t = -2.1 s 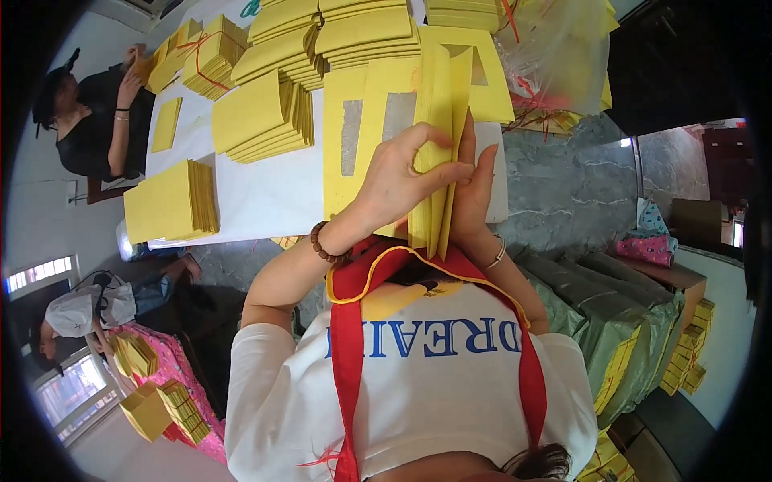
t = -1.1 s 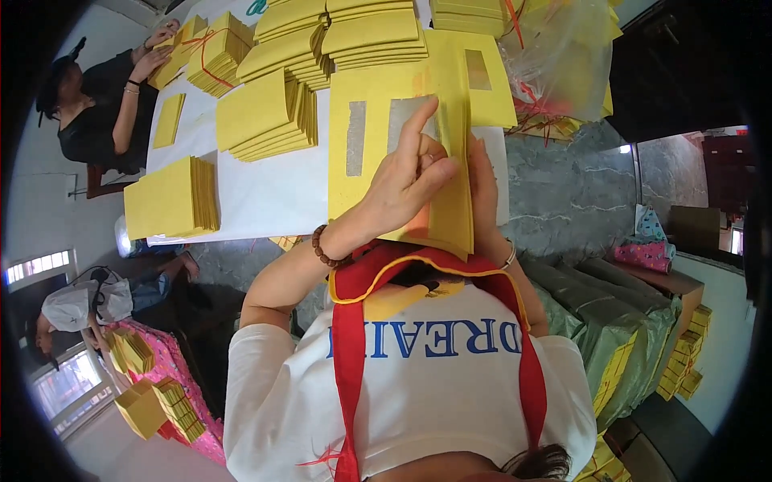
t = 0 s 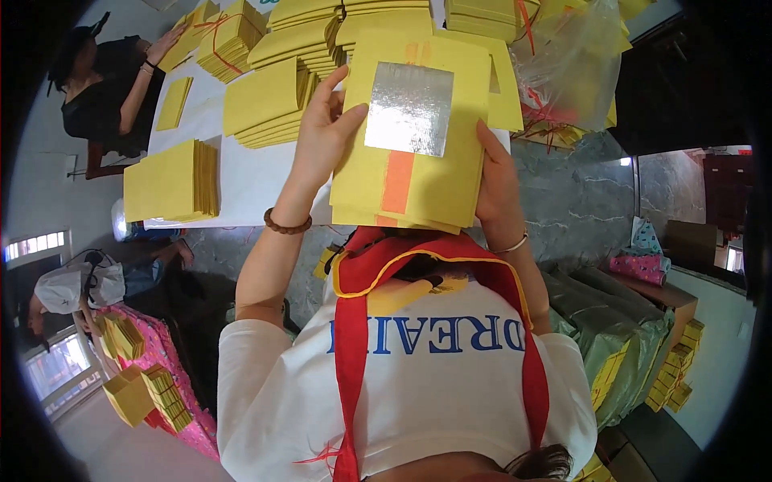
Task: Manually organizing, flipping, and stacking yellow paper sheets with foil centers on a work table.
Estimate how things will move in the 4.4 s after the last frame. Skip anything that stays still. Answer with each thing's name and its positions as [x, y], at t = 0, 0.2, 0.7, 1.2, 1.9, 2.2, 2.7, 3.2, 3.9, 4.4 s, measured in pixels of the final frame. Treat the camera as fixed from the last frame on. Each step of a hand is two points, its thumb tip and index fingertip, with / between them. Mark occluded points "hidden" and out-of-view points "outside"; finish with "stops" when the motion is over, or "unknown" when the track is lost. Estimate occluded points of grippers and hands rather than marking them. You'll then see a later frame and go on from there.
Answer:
bunch of yellow foil-centered paper sheets: [411, 123] [413, 127] [407, 129] [407, 129] [407, 130] [406, 131] [407, 132] [399, 129] [396, 125] [390, 123]
left hand: [364, 106]/[346, 71] [410, 171]/[407, 110] [424, 213]/[441, 164] [412, 199]/[426, 178] [401, 175]/[405, 170] [405, 183]/[409, 180] [363, 146]/[367, 143] [298, 109]/[302, 101] [384, 160]/[389, 154] [399, 177]/[402, 171]
right hand: [484, 126]/[457, 112] [478, 121]/[450, 111] [480, 120]/[454, 113] [476, 118]/[449, 107] [478, 118]/[448, 108] [478, 118]/[448, 108] [471, 119]/[442, 108] [449, 134]/[445, 109] [466, 123]/[443, 117] [466, 117]/[437, 110]

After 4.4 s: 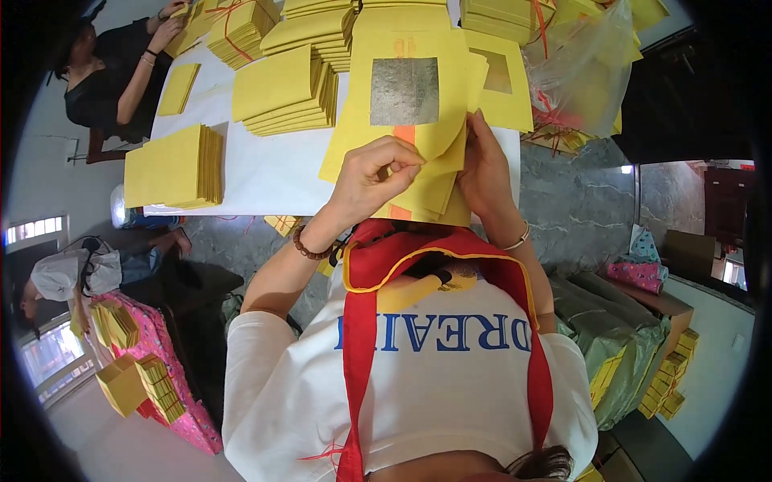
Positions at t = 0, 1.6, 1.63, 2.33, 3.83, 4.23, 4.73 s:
bunch of yellow foil-centered paper sheets: [407, 116] [408, 113] [406, 113] [432, 119] [478, 115] [452, 131] [449, 133]
left hand: [413, 170]/[416, 165] [337, 119]/[343, 104] [322, 116]/[329, 102] [341, 110]/[343, 94] [275, 64]/[277, 50] [409, 168]/[435, 130] [441, 211]/[454, 170]
right hand: [482, 115]/[454, 106] [480, 132]/[458, 112] [482, 135]/[460, 113] [527, 146]/[506, 125] [546, 160]/[523, 133] [512, 158]/[493, 134] [518, 146]/[498, 128]

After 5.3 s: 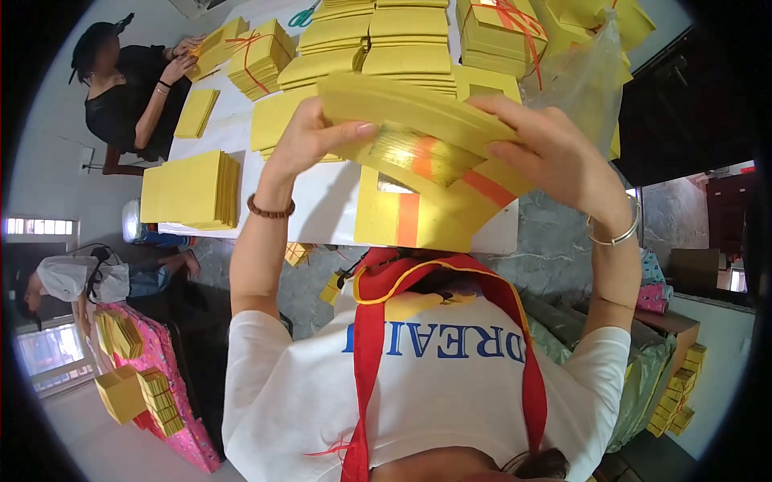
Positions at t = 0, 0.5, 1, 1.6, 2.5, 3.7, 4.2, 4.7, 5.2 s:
bunch of yellow foil-centered paper sheets: [422, 139] [411, 148] [411, 137] [413, 130] [444, 101] [418, 189] [419, 195] [419, 172] [418, 171]
left hand: [365, 132]/[370, 103] [346, 156]/[327, 94] [353, 149]/[353, 117] [358, 152]/[362, 137] [428, 167]/[453, 140] [371, 222]/[382, 201] [377, 224]/[385, 206] [372, 198]/[373, 195] [371, 186]/[357, 151]
right hand: [503, 160]/[479, 113] [478, 165]/[490, 110] [477, 160]/[476, 132] [475, 150]/[469, 133] [491, 152]/[473, 136] [467, 226]/[463, 211] [456, 240]/[459, 219] [465, 193]/[465, 178] [462, 190]/[463, 175]

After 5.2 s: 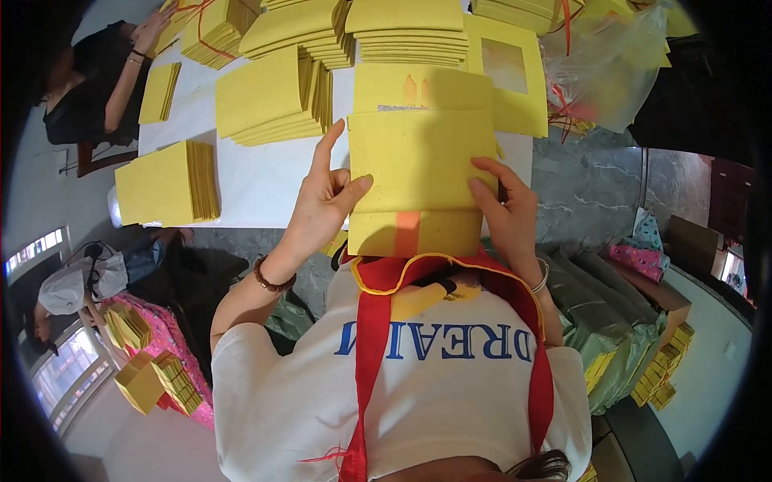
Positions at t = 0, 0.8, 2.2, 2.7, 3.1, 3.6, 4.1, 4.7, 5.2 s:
bunch of yellow foil-centered paper sheets: [422, 160] [426, 162] [424, 158] [416, 163] [275, 110] [268, 90] [269, 94] [273, 92] [280, 94]
left hand: [365, 180]/[345, 133] [425, 188]/[441, 152] [439, 206]/[449, 168] [425, 204]/[447, 164] [289, 136]/[302, 96] [262, 113]/[269, 87] [272, 121]/[275, 93] [274, 113]/[282, 88] [287, 127]/[286, 86]
right hand: [474, 184]/[475, 164] [474, 180]/[475, 162] [436, 232]/[435, 189] [498, 191]/[506, 148] [531, 186]/[531, 160] [508, 191]/[504, 174] [502, 191]/[498, 176] [504, 192]/[496, 176] [510, 190]/[506, 169]

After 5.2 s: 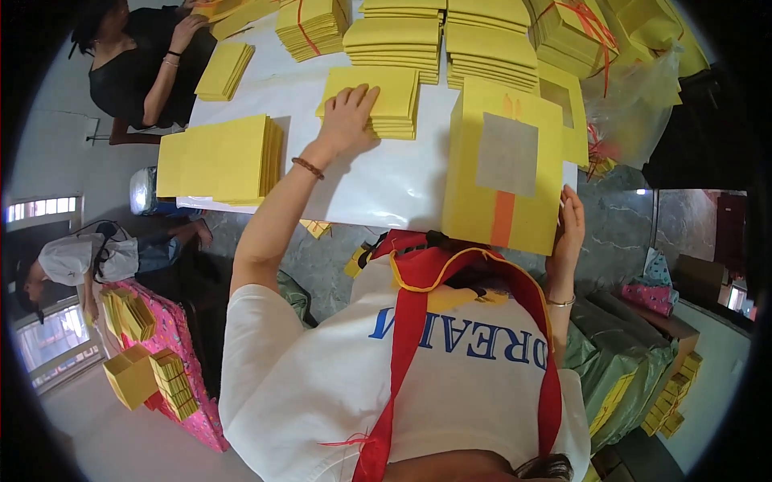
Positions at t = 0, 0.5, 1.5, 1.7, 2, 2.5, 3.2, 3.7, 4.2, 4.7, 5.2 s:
left hand: [367, 127]/[376, 88] [415, 137]/[414, 106] [438, 164]/[438, 144] [460, 225]/[468, 194] [466, 240]/[481, 213] [465, 230]/[477, 219] [468, 208]/[465, 206] [471, 205]/[466, 204] [471, 205]/[467, 204] [481, 233]/[505, 218] [479, 244]/[498, 218]
right hand: [569, 201]/[564, 185] [582, 186]/[561, 157] [560, 175]/[546, 154] [560, 202]/[550, 184] [550, 197]/[543, 193] [560, 195]/[543, 193] [567, 203]/[540, 191] [531, 212]/[538, 193] [530, 212]/[538, 191] [547, 203]/[542, 191] [550, 199]/[540, 188]

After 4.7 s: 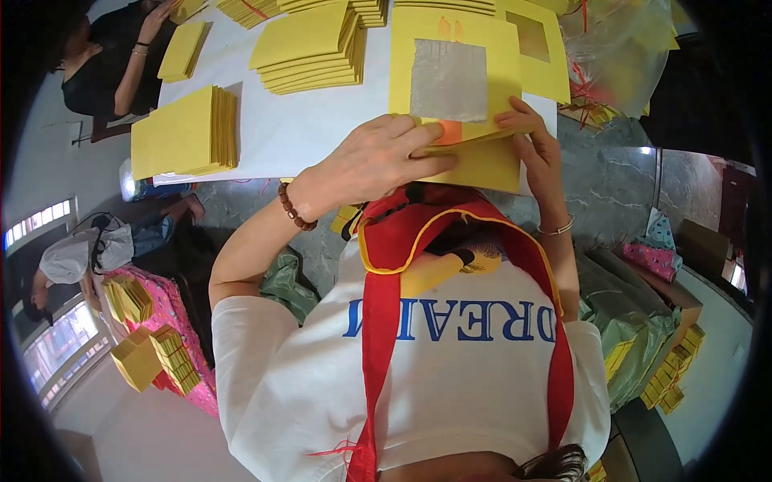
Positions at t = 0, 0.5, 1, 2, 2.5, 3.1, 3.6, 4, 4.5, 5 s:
bunch of yellow foil-centered paper sheets: [451, 92] [451, 93] [455, 98] [462, 106] [457, 101] [458, 102] [456, 103] [455, 103] [457, 98] [307, 22]
left hand: [422, 174]/[448, 155] [420, 187]/[441, 156] [424, 140]/[429, 114] [406, 132]/[404, 122] [403, 101]/[390, 58] [404, 89]/[398, 55] [468, 132]/[486, 87] [466, 140]/[484, 99] [457, 136]/[480, 96] [276, 47]/[298, 16]
right hand: [510, 140]/[503, 126] [514, 135]/[500, 123] [504, 136]/[504, 112] [510, 158]/[507, 142] [503, 123]/[509, 98] [500, 118]/[507, 97] [499, 122]/[509, 100] [481, 181]/[477, 154] [552, 147]/[540, 132] [554, 146]/[543, 136]

